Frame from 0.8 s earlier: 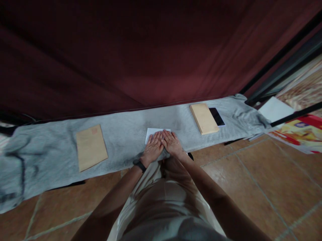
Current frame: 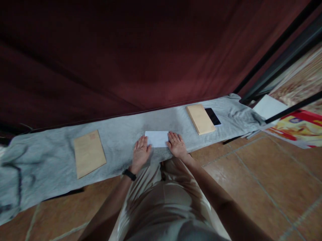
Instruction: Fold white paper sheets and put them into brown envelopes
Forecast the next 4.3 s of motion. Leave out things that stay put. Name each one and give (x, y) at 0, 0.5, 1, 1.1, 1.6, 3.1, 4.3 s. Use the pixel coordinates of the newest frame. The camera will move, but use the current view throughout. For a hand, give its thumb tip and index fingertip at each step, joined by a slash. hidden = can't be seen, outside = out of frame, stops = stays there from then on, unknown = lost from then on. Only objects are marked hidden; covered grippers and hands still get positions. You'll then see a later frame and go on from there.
left hand: (150, 146)/(147, 138) (149, 139)/(148, 137) (150, 141)/(149, 139) (151, 141)/(149, 139) (149, 143)/(145, 141) (151, 143)/(151, 139) (164, 148)/(162, 136)
right hand: (168, 143)/(168, 134) (168, 143)/(168, 134) (168, 139)/(166, 136) (167, 138)/(165, 140) (173, 140)/(170, 132) (158, 146)/(157, 138) (168, 149)/(165, 141)

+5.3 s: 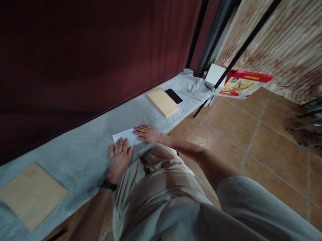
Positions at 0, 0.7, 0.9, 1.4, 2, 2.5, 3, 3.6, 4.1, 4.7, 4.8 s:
folded white paper sheet: (127, 139) (128, 138) (128, 139) (128, 139) (130, 139) (128, 140) (128, 140) (129, 140) (127, 138) (112, 148) (122, 155)
left hand: (132, 149)/(127, 140) (132, 143)/(126, 135) (131, 145)/(124, 137) (130, 144)/(124, 136) (129, 141)/(124, 133) (121, 147)/(114, 139) (122, 147)/(115, 139) (124, 149)/(123, 140) (119, 147)/(116, 140) (116, 153)/(115, 148) (120, 160)/(120, 155)
right hand: (138, 139)/(133, 134) (139, 139)/(134, 133) (139, 139)/(134, 133) (139, 139)/(134, 134) (139, 139)/(134, 132) (141, 138)/(136, 131) (134, 148)/(133, 137) (137, 146)/(136, 137) (139, 142)/(134, 140) (123, 148)/(125, 146) (125, 145)/(128, 142)

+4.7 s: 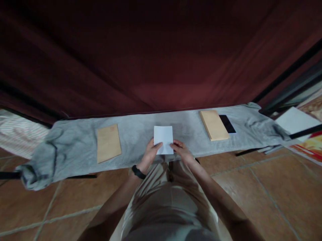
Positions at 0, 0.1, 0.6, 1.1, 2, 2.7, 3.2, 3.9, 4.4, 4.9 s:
folded white paper sheet: (164, 139) (167, 149) (163, 145) (169, 140) (184, 140) (181, 139) (180, 138) (179, 140) (175, 139) (173, 137)
brown envelope: (109, 143) (109, 143) (109, 143) (117, 135) (149, 140) (149, 140) (149, 141) (149, 141) (151, 140) (154, 140)
left hand: (165, 145)/(163, 140) (165, 152)/(164, 148) (109, 145)/(101, 142) (121, 142)/(120, 140) (164, 154)/(162, 134) (161, 151)/(163, 131) (162, 150)/(162, 129) (163, 149)/(162, 128) (164, 150)/(165, 129) (167, 150)/(169, 130)
right hand: (172, 144)/(171, 143) (174, 143)/(174, 141) (173, 145)/(174, 145) (179, 145)/(181, 144) (192, 146)/(191, 144) (189, 145)/(188, 143) (189, 143)/(187, 141) (188, 144)/(187, 147) (179, 141)/(179, 145) (172, 142)/(170, 145)

